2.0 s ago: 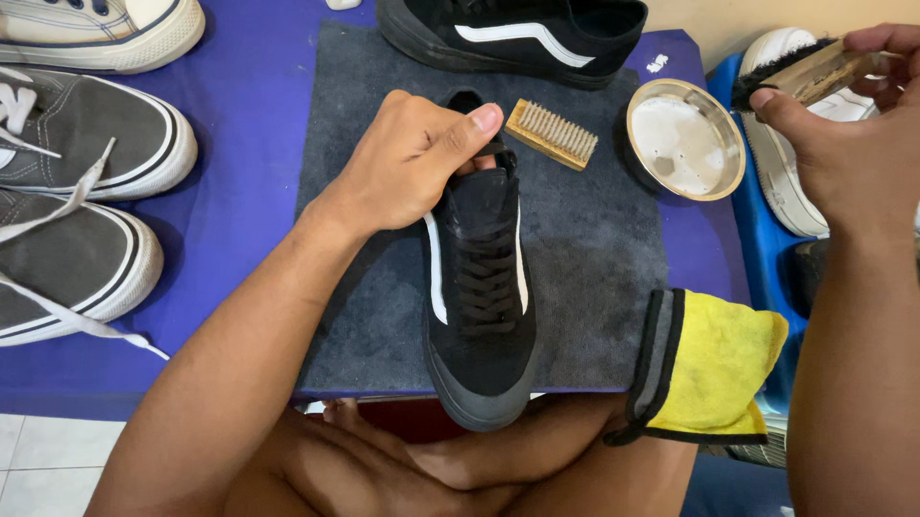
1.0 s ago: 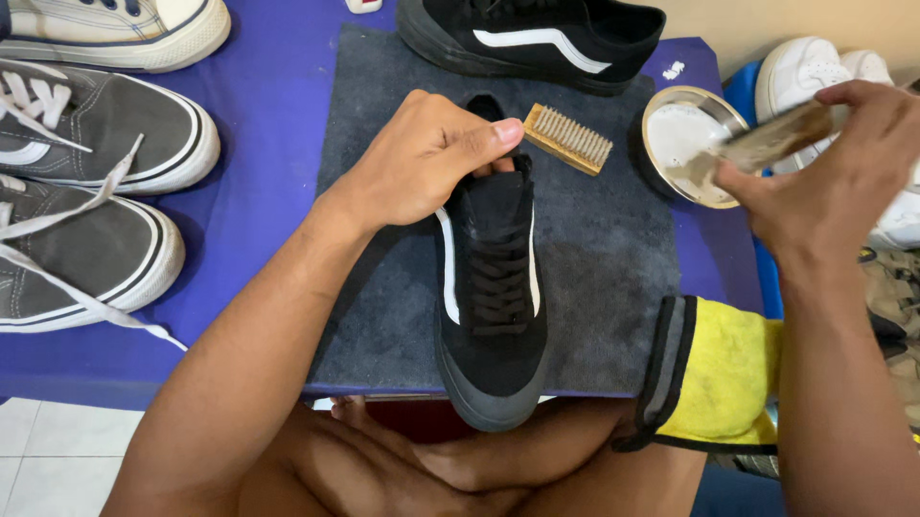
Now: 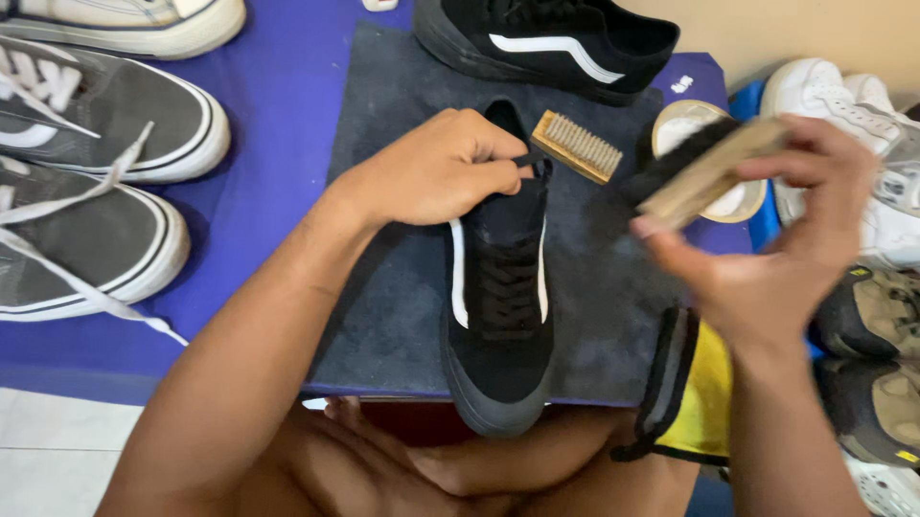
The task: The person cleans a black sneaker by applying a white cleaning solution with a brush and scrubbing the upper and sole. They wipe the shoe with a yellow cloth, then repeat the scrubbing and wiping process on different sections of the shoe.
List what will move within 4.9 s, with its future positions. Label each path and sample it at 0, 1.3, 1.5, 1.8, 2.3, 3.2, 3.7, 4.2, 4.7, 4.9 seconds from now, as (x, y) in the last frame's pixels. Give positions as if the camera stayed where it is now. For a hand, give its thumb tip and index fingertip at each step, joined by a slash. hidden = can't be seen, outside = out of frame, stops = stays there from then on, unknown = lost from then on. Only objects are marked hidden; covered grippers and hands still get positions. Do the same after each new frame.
wooden brush with black bristles: (704, 172) (588, 145) (542, 168) (579, 135) (578, 157) (572, 172) (561, 189) (542, 192) (550, 199) (558, 194)
left hand: (517, 179)/(464, 166) (506, 124)/(466, 156) (502, 117)/(480, 158) (486, 98)/(531, 77) (488, 108)/(517, 73) (497, 107)/(525, 61) (492, 108)/(524, 61) (498, 113)/(527, 64) stops
right hand: (646, 206)/(754, 167) (512, 213)/(594, 135) (492, 231)/(558, 151) (499, 204)/(602, 125) (521, 222)/(594, 137) (520, 222)/(592, 145) (518, 234)/(583, 133) (508, 245)/(551, 129) (523, 252)/(585, 122) (529, 225)/(580, 133)

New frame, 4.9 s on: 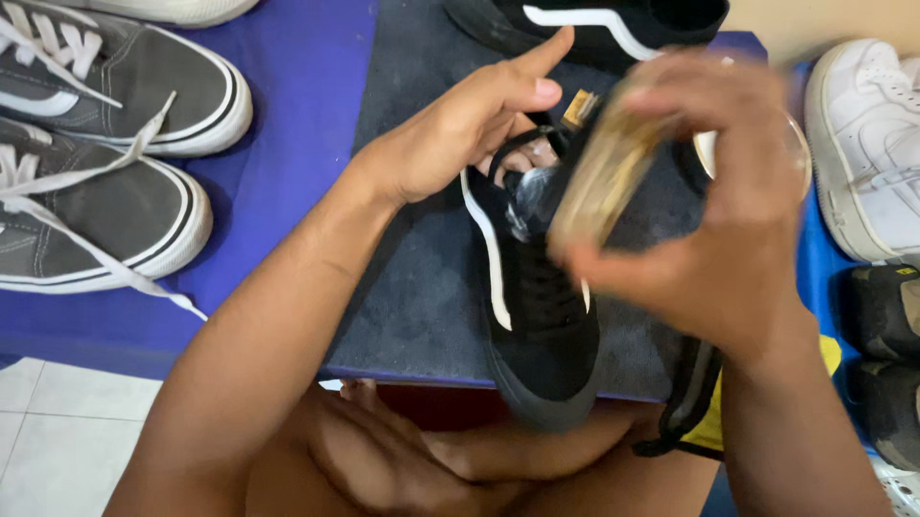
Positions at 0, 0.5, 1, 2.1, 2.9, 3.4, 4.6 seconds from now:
black sneaker with white stripe: (536, 276) (541, 271) (532, 273) (543, 272) (549, 266) (553, 266) (544, 313)
wooden brush with black bristles: (604, 169) (646, 114) (581, 284) (816, 193) (737, 245) (719, 245) (744, 281)
yellow and grey cloth with black trim: (700, 409) (700, 409) (700, 409) (700, 409) (700, 409) (700, 409) (574, 196)
left hand: (546, 80)/(572, 22) (555, 81)/(578, 20) (564, 115)/(592, 29) (586, 152)/(626, 89) (601, 115)/(628, 106) (605, 105)/(628, 112) outside/(608, 40)
right hand: (568, 203)/(635, 101) (570, 170)/(662, 67) (559, 347)/(593, 229) (822, 228)/(876, 187) (733, 273)/(792, 222) (684, 281)/(759, 218) (534, 236)/(575, 134)

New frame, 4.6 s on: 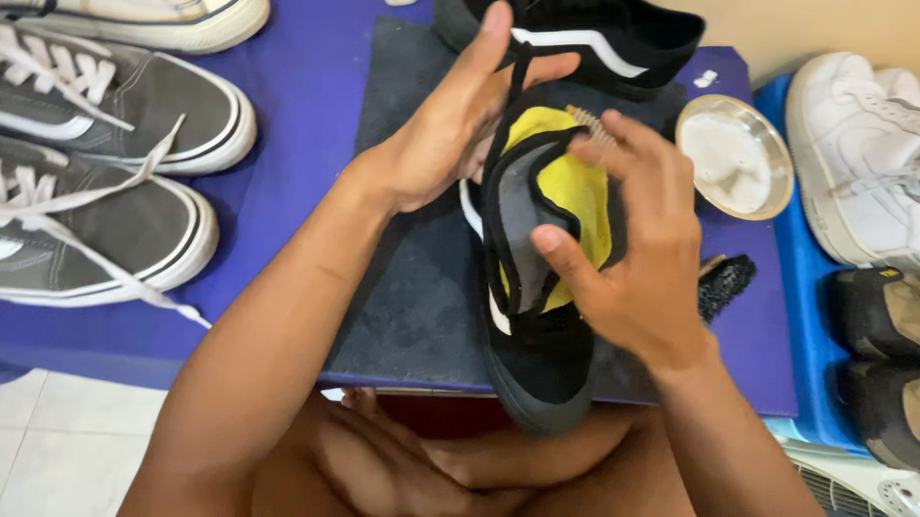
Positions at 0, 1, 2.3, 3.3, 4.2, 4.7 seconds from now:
black sneaker with white stripe: (532, 319) (518, 287) (524, 257) (539, 220) stops
wooden brush with black bristles: (722, 284) (722, 284) (722, 284) (743, 285) (798, 174) (767, 149)
yellow and grey cloth with black trim: (549, 208) (564, 205) (764, 392) (797, 353) stops
left hand: (488, 19)/(583, 65) (497, 30)/(569, 50) (577, 146)/(585, 114) (572, 91)/(578, 94) (548, 86)/(567, 131) (549, 93)/(563, 129)
right hand: (519, 246)/(554, 152) (591, 172)/(648, 122) (763, 329)/(776, 345) (690, 328)/(771, 263) (760, 189)/(826, 153) (713, 163)/(771, 128)

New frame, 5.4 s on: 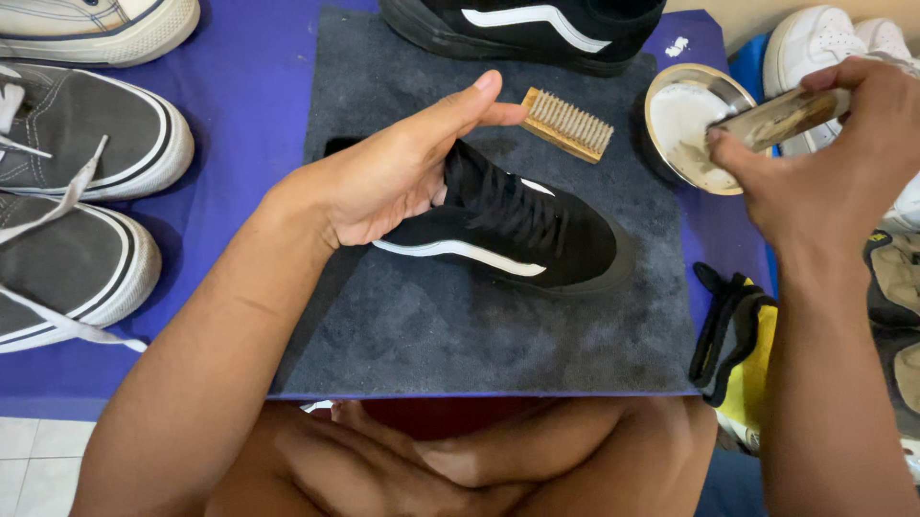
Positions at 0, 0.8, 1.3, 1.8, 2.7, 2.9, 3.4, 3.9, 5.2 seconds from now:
black sneaker with white stripe: (497, 223) (460, 216) (467, 232) (479, 232) (508, 216) (527, 206) (534, 196) (532, 191) (527, 192)
wooden brush with black bristles: (776, 119) (536, 211) (542, 174) (558, 243) (690, 200) (661, 230) (635, 214) (611, 226) (614, 235)
left hand: (483, 77)/(536, 108) (472, 74)/(528, 111) (461, 70)/(526, 99) (468, 74)/(526, 101) (451, 40)/(530, 78) (441, 74)/(508, 82) (399, 129)/(469, 74) (395, 124)/(466, 72) (388, 129)/(457, 78)
right hand: (724, 133)/(809, 95) (496, 240)/(541, 176) (505, 200)/(554, 134) (535, 285)/(571, 192) (628, 239)/(702, 165) (596, 265)/(709, 217) (545, 252)/(655, 226) (521, 258)/(622, 233) (517, 262)/(628, 236)

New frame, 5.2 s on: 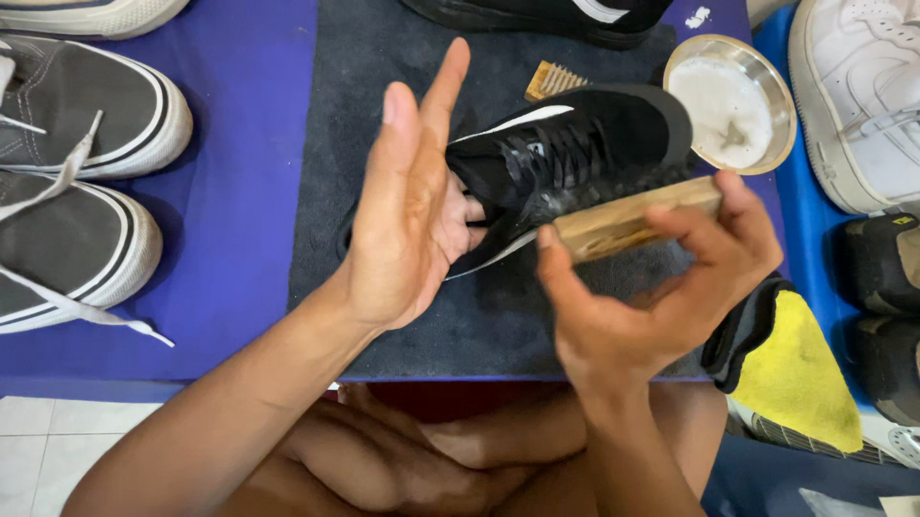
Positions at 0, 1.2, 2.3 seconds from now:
black sneaker with white stripe: (539, 169) (544, 175) (523, 216)
wooden brush with black bristles: (630, 217) (830, 88) (823, 85)
left hand: (391, 98)/(465, 47) (372, 68)/(466, 45) (416, 82)/(485, 88)
right hand: (528, 245)/(646, 216) (768, 99)/(864, 77) (792, 88)/(870, 71)

